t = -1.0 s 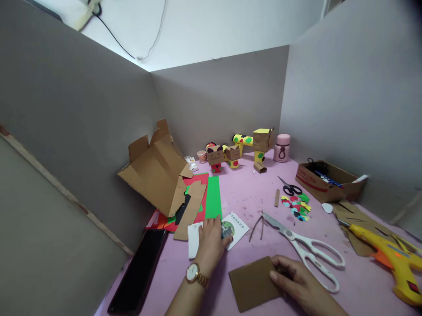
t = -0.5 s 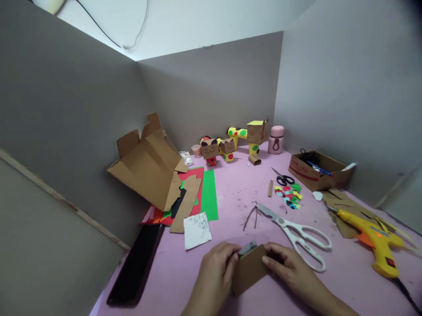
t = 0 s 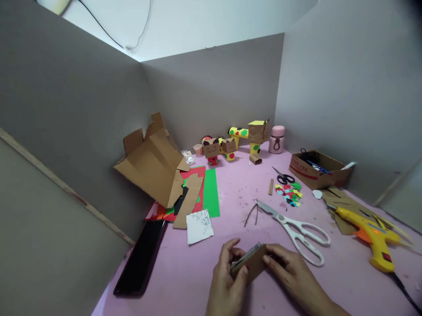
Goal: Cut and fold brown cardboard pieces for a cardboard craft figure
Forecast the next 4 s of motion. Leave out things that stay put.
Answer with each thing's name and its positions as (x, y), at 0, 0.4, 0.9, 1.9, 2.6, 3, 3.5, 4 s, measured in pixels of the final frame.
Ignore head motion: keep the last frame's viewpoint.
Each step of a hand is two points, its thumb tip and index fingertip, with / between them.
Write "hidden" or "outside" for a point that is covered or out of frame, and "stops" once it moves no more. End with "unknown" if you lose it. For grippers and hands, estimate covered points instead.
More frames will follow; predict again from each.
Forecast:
brown cardboard rectangle: (251, 265) (249, 270) (250, 267) (244, 272) (243, 269) (242, 270) (245, 265) (244, 263)
white card with green print: (247, 255) (246, 260) (246, 258) hidden hidden hidden (252, 243) hidden
left hand: (245, 264)/(239, 242) (244, 282)/(234, 263) (243, 274)/(242, 268) (241, 274)/(242, 270) (238, 276)/(241, 270) (238, 274)/(240, 272) (232, 265)/(221, 247) (237, 267)/(247, 265)
right hand: (262, 255)/(258, 255) (262, 259)/(257, 256) (266, 265)/(260, 243) (262, 268)/(244, 255) (259, 261)/(247, 268) (259, 266)/(246, 270) (258, 256)/(250, 256) (269, 269)/(249, 259)

